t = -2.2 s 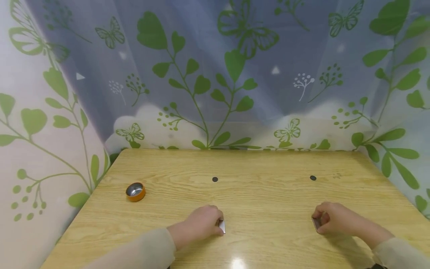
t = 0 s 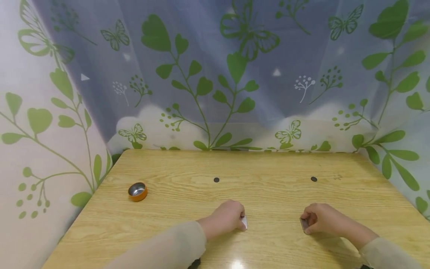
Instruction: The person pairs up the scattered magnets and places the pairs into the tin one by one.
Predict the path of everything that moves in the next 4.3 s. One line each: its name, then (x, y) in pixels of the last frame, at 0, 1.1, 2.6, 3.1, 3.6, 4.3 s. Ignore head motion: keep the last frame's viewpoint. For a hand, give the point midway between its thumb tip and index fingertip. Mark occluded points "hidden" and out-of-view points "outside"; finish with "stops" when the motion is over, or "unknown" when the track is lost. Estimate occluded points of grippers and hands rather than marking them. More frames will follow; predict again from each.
rectangular silver magnet: (245, 222) (257, 224) (273, 227) (277, 228) stops
rectangular silver magnet: (304, 224) (300, 227) (292, 227) (287, 227) (285, 227) (285, 225)
left hand: (242, 220) (254, 222) (269, 224) (273, 224) (276, 225) (255, 220)
right hand: (299, 223) (295, 225) (287, 225) (283, 225) stops

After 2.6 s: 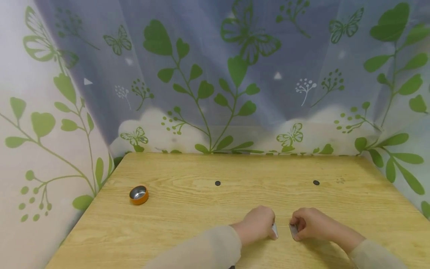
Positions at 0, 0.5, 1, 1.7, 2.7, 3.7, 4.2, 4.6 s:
small round orange tin: (139, 195) (139, 195) (139, 195) (139, 195) (139, 195) (148, 193) stops
rectangular silver magnet: (275, 231) (279, 232) (281, 230) (280, 229) (286, 227) (286, 225) (270, 212) (259, 210)
rectangular silver magnet: (294, 232) (289, 232) (287, 231) (287, 229) (293, 229) (293, 228) (275, 218) (265, 215)
left hand: (270, 228) (275, 228) (278, 229) (256, 223) (148, 182) (152, 189) stops
right hand: (289, 229) (285, 229) (284, 229) (284, 227) (288, 224) (288, 219) (275, 211) (266, 207)

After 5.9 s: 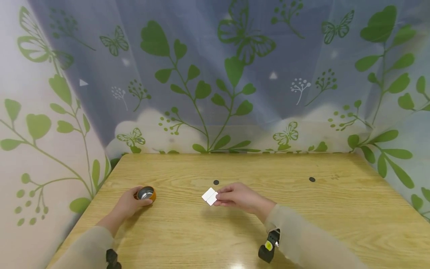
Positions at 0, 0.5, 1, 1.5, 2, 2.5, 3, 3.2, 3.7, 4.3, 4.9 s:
rectangular silver magnet: (208, 194) (201, 194) (194, 193) (184, 194) (175, 193) (166, 191) (158, 192) (158, 192) (152, 190) (150, 191) (152, 188)
rectangular silver magnet: (212, 200) (205, 199) (197, 198) (188, 199) (178, 198) (170, 195) (161, 197) (161, 196) (155, 195) stops
right hand: (216, 193) (209, 193) (202, 192) (193, 193) (184, 191) (176, 189) (168, 189) (167, 190) (162, 189) stops

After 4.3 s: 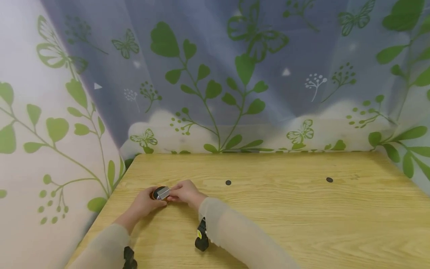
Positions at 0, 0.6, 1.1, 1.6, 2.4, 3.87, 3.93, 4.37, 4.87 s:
small round orange tin: (159, 194) (163, 194) (164, 194) (166, 193) stops
left hand: (166, 192) (169, 191) (169, 191) (171, 189) (174, 187) (225, 183) stops
right hand: (171, 189) (172, 188) (173, 194) (188, 185) (229, 187) (313, 189) (319, 187) (332, 182) (326, 179)

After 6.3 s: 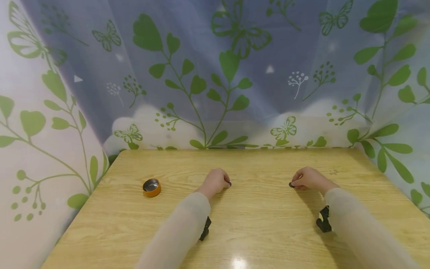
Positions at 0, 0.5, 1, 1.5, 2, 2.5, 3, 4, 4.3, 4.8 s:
round black magnet: (230, 184) (238, 184) (246, 185) (255, 187) (260, 185) (259, 185) (259, 186) (264, 184) (267, 182) (271, 182)
round black magnet: (292, 185) (278, 185) (264, 185) (260, 186) (262, 185) (261, 185) (261, 185) (265, 183) (268, 182) (272, 182)
left hand: (229, 182) (237, 183) (245, 184) (255, 184) (258, 182) (245, 180) (219, 185) (158, 179) (157, 182) (162, 180)
right hand: (289, 182) (277, 184) (263, 183) (261, 183) (261, 181) (259, 186) (259, 185) (263, 183) (266, 182) (270, 182)

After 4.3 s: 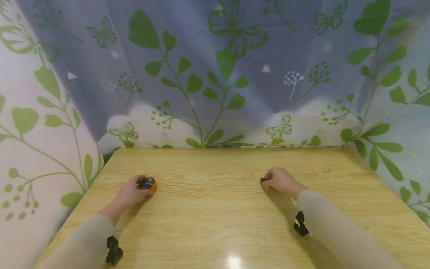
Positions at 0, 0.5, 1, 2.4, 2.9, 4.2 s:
round black magnet: (263, 181) (266, 181) (262, 177) (225, 175) (215, 173) hidden
round black magnet: (263, 180) (267, 180) (263, 177) (226, 174) (217, 172) hidden
right hand: (261, 181) (265, 180) (260, 176) (225, 174) (216, 173) unknown

